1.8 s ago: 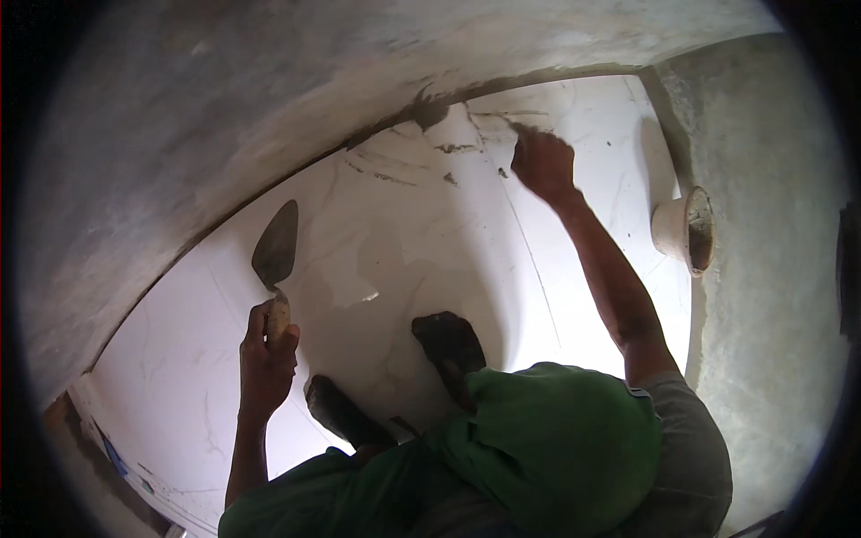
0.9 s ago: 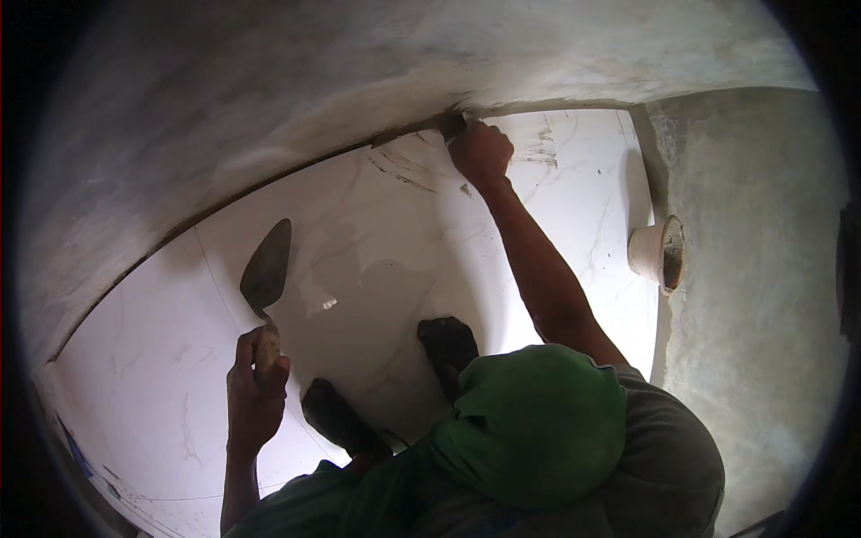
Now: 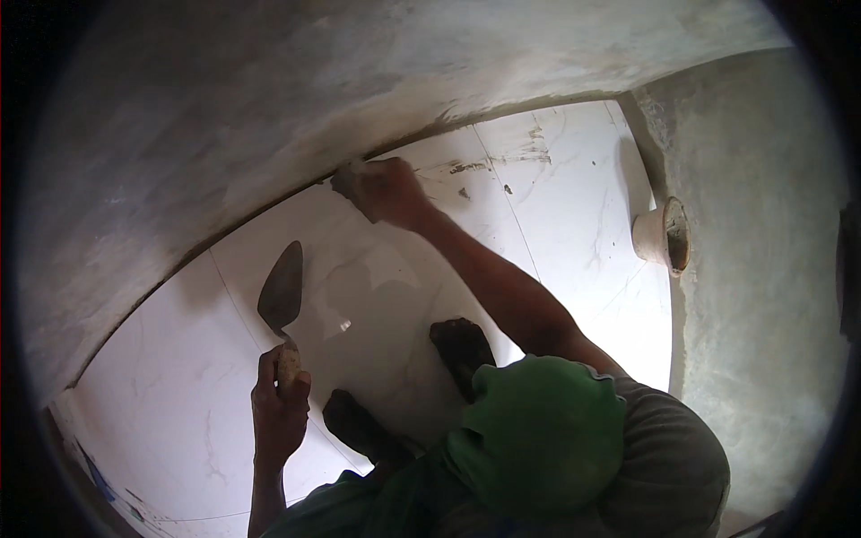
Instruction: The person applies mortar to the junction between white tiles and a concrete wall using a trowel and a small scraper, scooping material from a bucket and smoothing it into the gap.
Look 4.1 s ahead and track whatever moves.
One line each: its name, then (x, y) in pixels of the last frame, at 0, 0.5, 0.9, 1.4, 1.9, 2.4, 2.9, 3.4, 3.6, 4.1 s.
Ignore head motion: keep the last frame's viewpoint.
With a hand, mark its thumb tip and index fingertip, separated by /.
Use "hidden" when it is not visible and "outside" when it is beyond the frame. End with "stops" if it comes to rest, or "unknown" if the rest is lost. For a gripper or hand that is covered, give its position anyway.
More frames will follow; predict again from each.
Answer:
pointed trowel with wooden handle: (280, 304) (301, 291) (316, 270) (304, 286) (303, 290) (313, 291) (333, 260) (315, 270) (323, 267) (299, 292)
small flat rectangular scraper: (354, 186) (506, 119) (476, 135) (498, 122) (438, 142) (562, 122) (512, 132) (572, 158) (504, 170) (474, 159)
left hand: (304, 371)/(290, 353) (323, 357)/(307, 342) (336, 341)/(320, 323) (323, 352)/(308, 333) (320, 359)/(306, 341) (330, 355)/(315, 339) (349, 322)/(329, 309) (335, 334)/(314, 321) (341, 337)/(322, 320) (322, 355)/(308, 343)
right hand: (367, 186)/(371, 185) (503, 134)/(506, 127) (477, 150)/(475, 137) (507, 130)/(507, 124) (434, 160)/(433, 150) (570, 120)/(565, 121) (515, 142)/(508, 131) (567, 152)/(565, 151) (520, 162)/(518, 164) (465, 173)/(470, 177)

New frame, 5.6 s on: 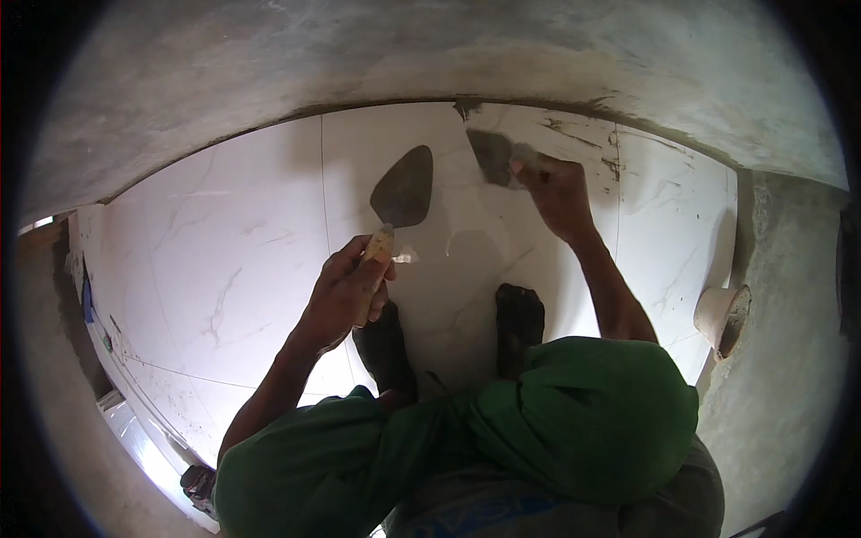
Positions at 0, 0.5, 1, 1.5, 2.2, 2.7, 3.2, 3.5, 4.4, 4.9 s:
pointed trowel with wooden handle: (398, 203) (415, 214) (414, 190) (453, 205) (411, 178) (396, 206) (396, 200) (403, 189) (359, 187) (355, 192)
small flat rectangular scraper: (494, 156) (431, 183) (479, 181) (510, 143) (464, 157) (521, 101) (502, 109) (503, 116) (473, 170) (479, 126)
left hand: (385, 258)/(392, 252) (383, 239)/(415, 237) (358, 244)/(400, 237) (381, 259)/(416, 243) (422, 262)/(406, 221) (401, 282)/(388, 249) (400, 272)/(388, 245) (406, 266)/(392, 237) (376, 257)/(362, 235) (373, 256)/(360, 237)
right hand: (520, 172)/(515, 175) (470, 213)/(451, 187) (501, 214)/(482, 185) (548, 151)/(529, 140) (500, 161)/(483, 151) (532, 133)/(527, 110) (505, 146)/(498, 112) (512, 152)/(501, 126) (493, 180)/(483, 163) (502, 119)/(498, 115)

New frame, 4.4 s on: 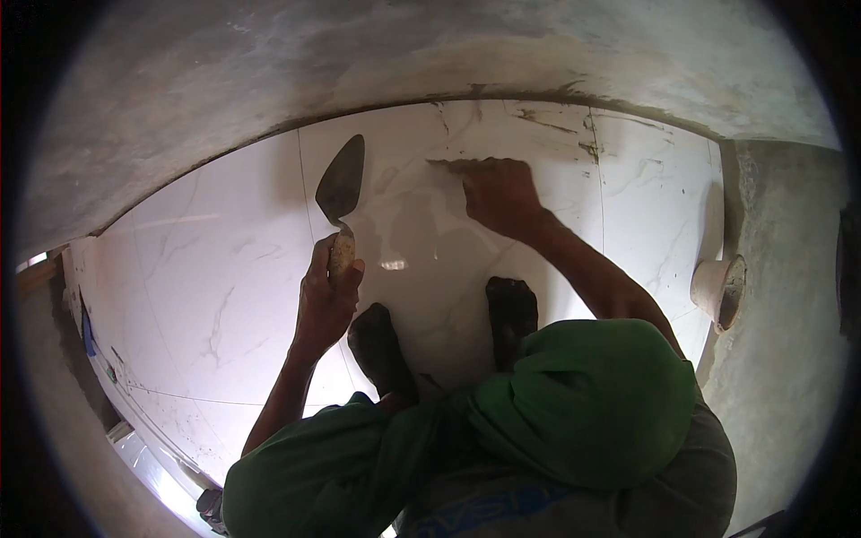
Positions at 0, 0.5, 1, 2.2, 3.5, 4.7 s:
pointed trowel with wooden handle: (338, 195) (334, 200) (348, 180) (385, 170) (566, 179) (510, 171)
small flat rectangular scraper: (449, 167) (453, 123) (418, 138) (645, 139) (711, 156) (687, 134)
left hand: (361, 262)/(346, 241) (358, 261)/(344, 244) (365, 245)/(352, 228) (367, 226)/(350, 211) (548, 213)/(528, 194) (495, 213)/(476, 197)
right hand: (470, 175)/(459, 158) (475, 114)/(471, 111) (436, 122)/(443, 119) (643, 151)/(645, 148) (715, 168)/(712, 167) (688, 146)/(687, 141)

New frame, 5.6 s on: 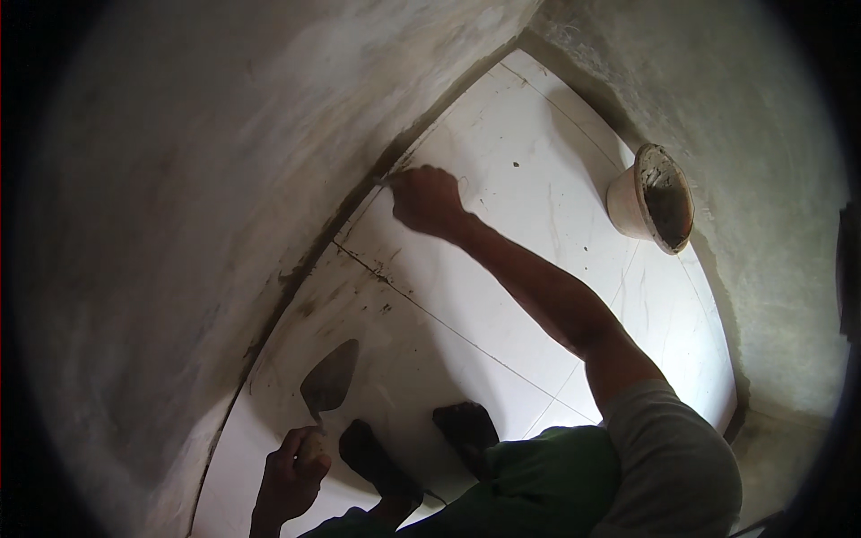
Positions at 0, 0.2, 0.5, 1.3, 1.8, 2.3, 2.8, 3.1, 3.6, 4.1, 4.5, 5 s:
pointed trowel with wooden handle: (326, 387) (325, 379) (353, 349) (375, 320) (333, 363) (334, 360) (338, 361) (340, 361) (340, 363) (341, 361) (484, 231) (531, 172)
small flat rectangular scraper: (387, 180) (381, 241) (395, 322) (518, 95) (504, 66) (484, 86) (466, 110) (448, 140) (515, 80) (508, 74) (523, 95) (517, 62)
left hand: (327, 459)/(315, 438) (328, 447)/(326, 429) (311, 401)/(341, 391) (354, 377)/(359, 381) (321, 412)/(326, 413) (321, 408)/(326, 405) (325, 418)/(329, 415) (326, 417)/(330, 413) (325, 411)/(329, 405) (326, 416)/(328, 409) (462, 288)/(454, 265) (513, 242)/(502, 215)
right hand: (408, 197)/(391, 184) (415, 243)/(390, 238) (423, 346)/(392, 334) (529, 107)/(527, 105) (511, 80)/(513, 76) (488, 109)/(487, 98) (465, 133)/(461, 115) (441, 173)/(435, 142) (512, 97)/(510, 80) (509, 90)/(508, 85) (528, 110)/(520, 92) (522, 78)/(521, 61)

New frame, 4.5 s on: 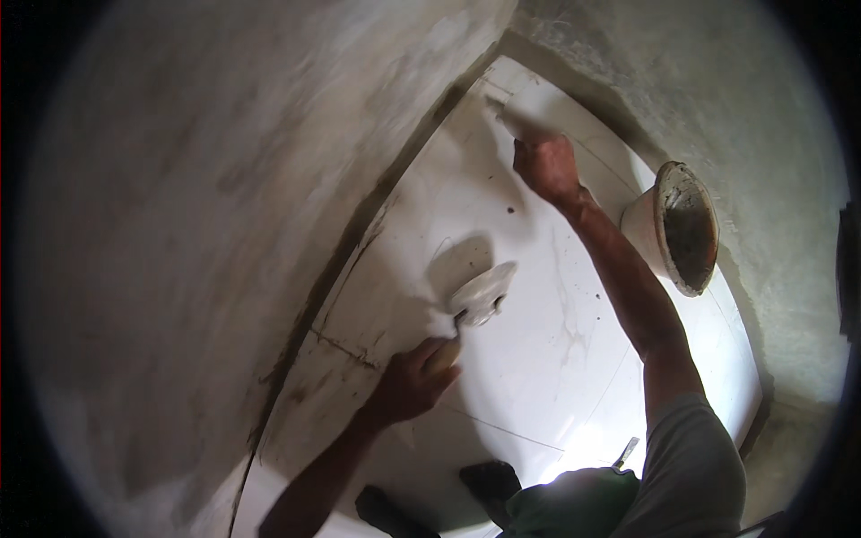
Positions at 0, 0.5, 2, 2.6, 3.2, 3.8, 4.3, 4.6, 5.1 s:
pointed trowel with wooden handle: (478, 300) (530, 217) (510, 219) (484, 224) (458, 229) (450, 229) (455, 231) stops
small flat rectangular scraper: (513, 120) (503, 74) (503, 76) (497, 100) (542, 82) (495, 87) (505, 73) (503, 74) (520, 64)
left hand: (456, 369)/(447, 342) (514, 306)/(499, 276) (502, 300)/(482, 280) (488, 291)/(471, 281) (486, 298)/(462, 289) stops
right hand: (521, 138)/(508, 116) (511, 92)/(507, 71) (502, 96)/(503, 86) (487, 124)/(486, 112) (542, 94)/(541, 89) (515, 99)/(505, 91) (513, 91)/(510, 82) (512, 83)/(511, 75) (528, 79)/(526, 69)

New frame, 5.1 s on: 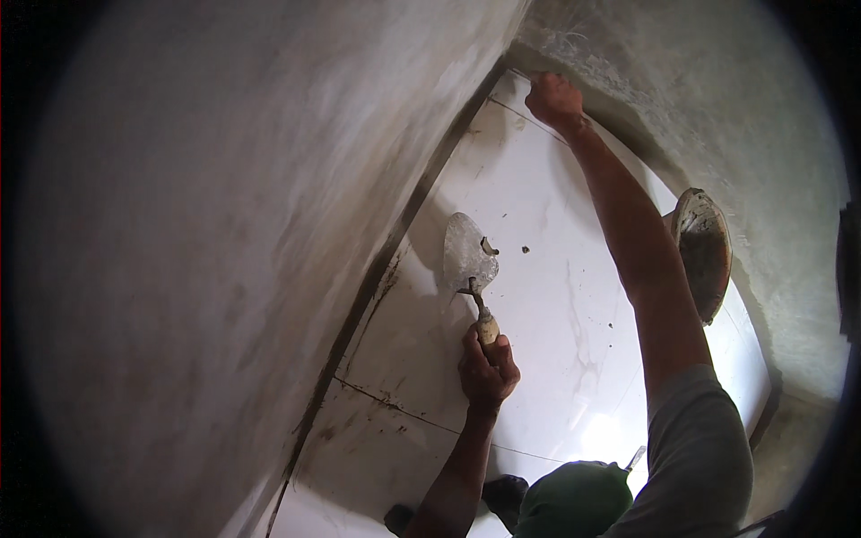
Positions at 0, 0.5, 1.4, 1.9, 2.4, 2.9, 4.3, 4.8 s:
pointed trowel with wooden handle: (470, 266) (472, 267) (469, 267) (465, 263) (366, 461) (332, 529) outside (314, 522)
small flat rectangular scraper: (526, 75) (520, 77) (510, 71) (467, 134) (413, 238) (349, 346) (339, 529) (571, 337)
left hand: (505, 335)/(479, 325) (506, 338)/(479, 326) (506, 336)/(479, 325) (498, 333)/(477, 322) (377, 523)/(361, 508) outside outside outside
right hand: (536, 93)/(532, 79) (531, 85)/(531, 74) (523, 91)/(526, 83) (481, 157)/(478, 145) (425, 266)/(410, 242) (366, 366)/(355, 349) (377, 521)/(345, 535) (592, 363)/(580, 338)

